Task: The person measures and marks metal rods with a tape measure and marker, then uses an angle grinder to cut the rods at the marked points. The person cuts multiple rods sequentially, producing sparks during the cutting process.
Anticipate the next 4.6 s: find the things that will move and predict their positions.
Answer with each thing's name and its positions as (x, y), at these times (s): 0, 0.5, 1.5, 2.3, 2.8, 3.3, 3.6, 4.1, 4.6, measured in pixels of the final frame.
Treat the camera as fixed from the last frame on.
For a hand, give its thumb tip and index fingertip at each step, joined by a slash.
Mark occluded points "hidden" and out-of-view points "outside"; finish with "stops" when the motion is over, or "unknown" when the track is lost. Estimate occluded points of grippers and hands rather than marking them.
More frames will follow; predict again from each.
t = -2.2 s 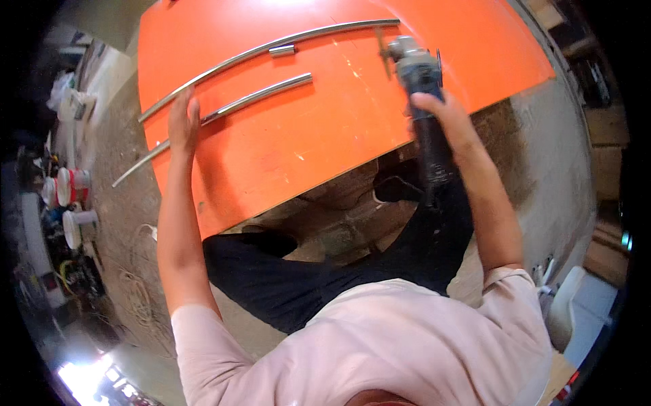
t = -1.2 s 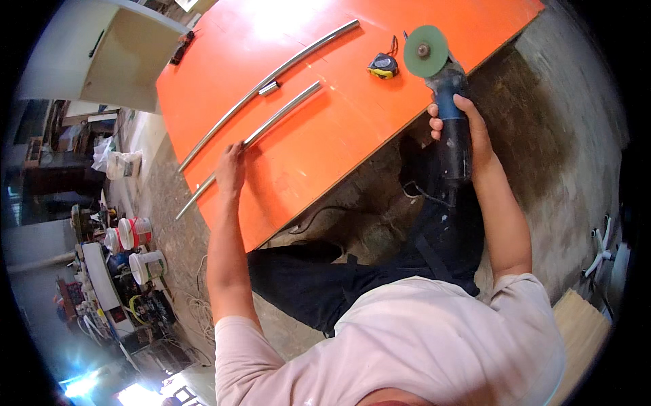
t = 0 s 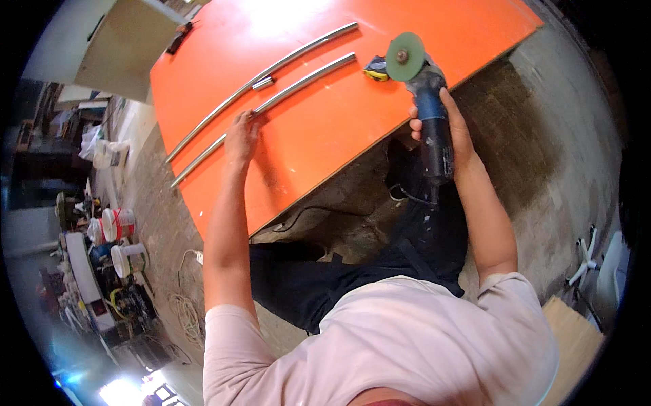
angle grinder with green disc: (430, 110) (436, 110) (439, 113) (432, 106) (438, 91) (442, 94) (439, 96) stops
longer steel tube: (242, 91) (238, 95) (252, 106) (238, 182) (239, 178) (228, 185) (236, 173) stops
shorter steel tube: (250, 116) (245, 122) (253, 115) (237, 193) (240, 187) (229, 195) (239, 184) stops
short steel tube offcut: (262, 83) (262, 83) (260, 78) (143, 125) stops
left hand: (256, 122)/(249, 110) (226, 107)/(226, 96) (250, 118)/(241, 108) (237, 198)/(226, 188) (248, 190)/(245, 179) (189, 210)/(181, 209) (179, 234)/(178, 233) stops
right hand: (446, 88)/(417, 99) (453, 92)/(427, 100) (449, 92)/(423, 100) (442, 88)/(421, 98) (446, 85)/(424, 90) (449, 82)/(426, 87) (446, 85)/(426, 92) stops

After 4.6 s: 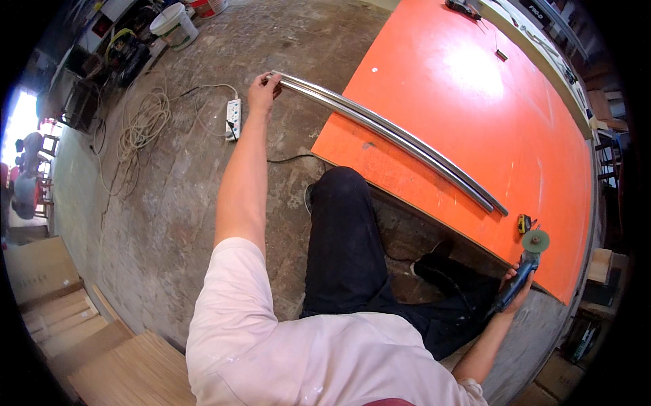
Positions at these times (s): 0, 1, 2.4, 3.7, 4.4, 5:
longer steel tube: (399, 129) (409, 125) (411, 131) (413, 122) (411, 122) (404, 117)
shorter steel tube: (387, 133) (411, 140) (402, 136) (402, 130) (399, 132) (391, 124)
left hand: (278, 74)/(273, 72) (366, 103)/(365, 87) (395, 138)/(394, 118) (288, 79)/(282, 74) (291, 78)/(286, 71) (280, 73)/(276, 67)

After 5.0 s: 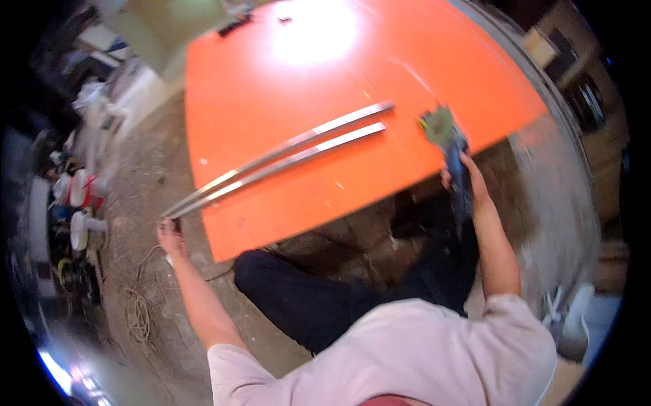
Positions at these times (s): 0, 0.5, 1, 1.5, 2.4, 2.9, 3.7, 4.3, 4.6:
angle grinder with green disc: (455, 162) (458, 168) (421, 129) (404, 120) (401, 118) (400, 119) (449, 132) (453, 146) (455, 148)
longer steel tube: (270, 155) (273, 152) (272, 152) (276, 153) (273, 153) (273, 153) (282, 149) (304, 141) (312, 140)
shorter steel tube: (267, 170) (269, 169) (271, 169) (272, 164) (270, 163) (269, 163) (279, 160) (295, 158) (301, 156)
left hand: (169, 216)/(164, 213) (166, 214)/(163, 212) (165, 215)/(162, 212) (166, 217)/(164, 214) (166, 216)/(163, 214) (166, 217)/(163, 214) (164, 215)/(158, 216) (353, 143)/(332, 115) (349, 140)/(332, 116)
right hand: (465, 152)/(451, 161) (466, 156)/(451, 160) (429, 119)/(410, 125) (410, 107)/(397, 112) (406, 107)/(394, 112) (406, 107)/(394, 113) (456, 125)/(438, 128) (459, 141)/(439, 144) (461, 140)/(441, 146)

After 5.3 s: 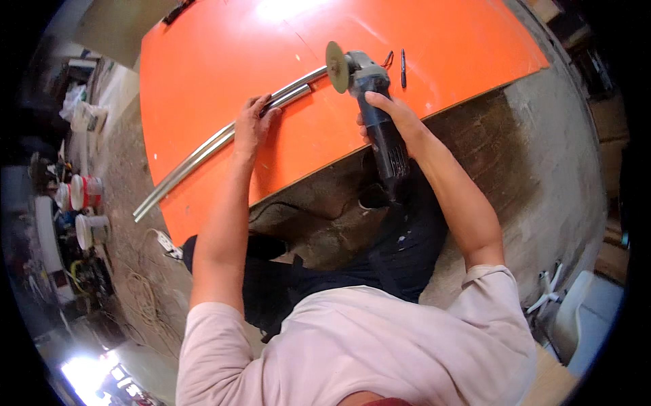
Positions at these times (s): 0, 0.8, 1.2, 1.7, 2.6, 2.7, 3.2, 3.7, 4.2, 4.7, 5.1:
angle grinder with green disc: (375, 110) (356, 107) (354, 105) (353, 102) (351, 99) (351, 100) (358, 96) (376, 114) (360, 106) (345, 114) (343, 113)
longer steel tube: (230, 128) (217, 136) (212, 140) (210, 142) (209, 142) (209, 142) (211, 141) (212, 139) (214, 146) (204, 155) (204, 157)
shorter steel tube: (220, 144) (215, 148) (210, 151) (208, 154) (208, 153) (207, 153) (210, 153) (203, 163) (195, 179) stops
left hand: (279, 108)/(270, 95) (280, 108)/(270, 94) (281, 107)/(271, 94) (283, 107)/(274, 93) (282, 107)/(274, 93) (282, 107)/(273, 93) (281, 108)/(272, 94) (251, 131)/(244, 124) (253, 122)/(250, 116) stops
right hand: (368, 94)/(363, 111) (342, 95)/(347, 112) (340, 95)/(345, 108) (339, 91)/(346, 104) (335, 87)/(343, 98) (333, 87)/(342, 97) (343, 83)/(348, 97) (370, 95)/(367, 110) (345, 89)/(351, 110) (330, 100)/(338, 119) (327, 101)/(335, 118)

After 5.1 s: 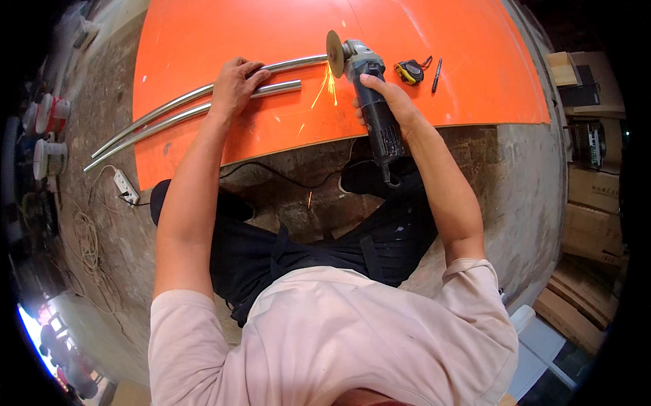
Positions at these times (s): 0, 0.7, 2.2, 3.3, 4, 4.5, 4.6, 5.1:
angle grinder with green disc: (371, 93) (369, 92) (366, 80) (366, 72) stops
longer steel tube: (203, 91) (201, 90) (200, 82) (200, 75) stops
left hand: (267, 72)/(260, 66) (265, 70)/(259, 64) (265, 61)/(257, 56) (263, 55)/(257, 50) stops
right hand: (362, 76)/(359, 94) (359, 75)/(359, 94) (355, 61)/(353, 82) (357, 54)/(353, 76) (352, 53)/(352, 75) (356, 49)/(353, 69) (354, 48)/(351, 68) (350, 47)/(350, 67)

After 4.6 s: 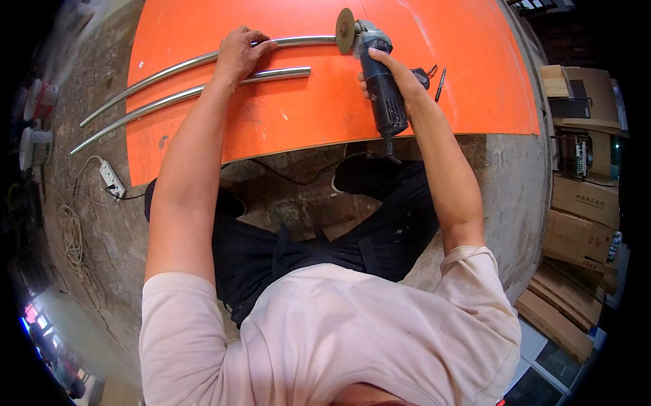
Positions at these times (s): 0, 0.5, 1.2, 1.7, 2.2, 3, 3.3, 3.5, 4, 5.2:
angle grinder with green disc: (378, 73) (379, 71) (373, 74) (392, 88) (344, 89) (350, 54) (377, 75) (377, 81) (403, 100) (424, 118)
longer steel tube: (201, 59) (200, 59) (200, 57) (180, 81) (172, 90) (179, 60) (177, 60) (175, 60) (170, 80) (150, 85)
shorter steel tube: (178, 96) (178, 96) (178, 96) (178, 96) (178, 96) (178, 96) (176, 62) (174, 66) (171, 89) (133, 129)
short steel tube offcut: hidden hidden hidden (336, 23) (336, 23) (232, 8) (205, 7) stops
left hand: (274, 43)/(266, 39) (272, 43)/(266, 39) (270, 39)/(265, 38) (255, 63)/(248, 57) (242, 71)/(234, 52) (219, 4)/(200, 2) (192, 49)/(181, 39) (183, 61)/(176, 51) (161, 100)/(163, 82) (102, 115)/(114, 113)
right hand: (372, 50)/(364, 70) (368, 49)/(363, 68) (364, 52)/(359, 71) (379, 72)/(378, 80) (336, 101)/(361, 90) (334, 57)/(355, 51) (362, 76)/(377, 68) (361, 84)/(376, 75) (390, 100)/(392, 90) (424, 109)/(419, 112)

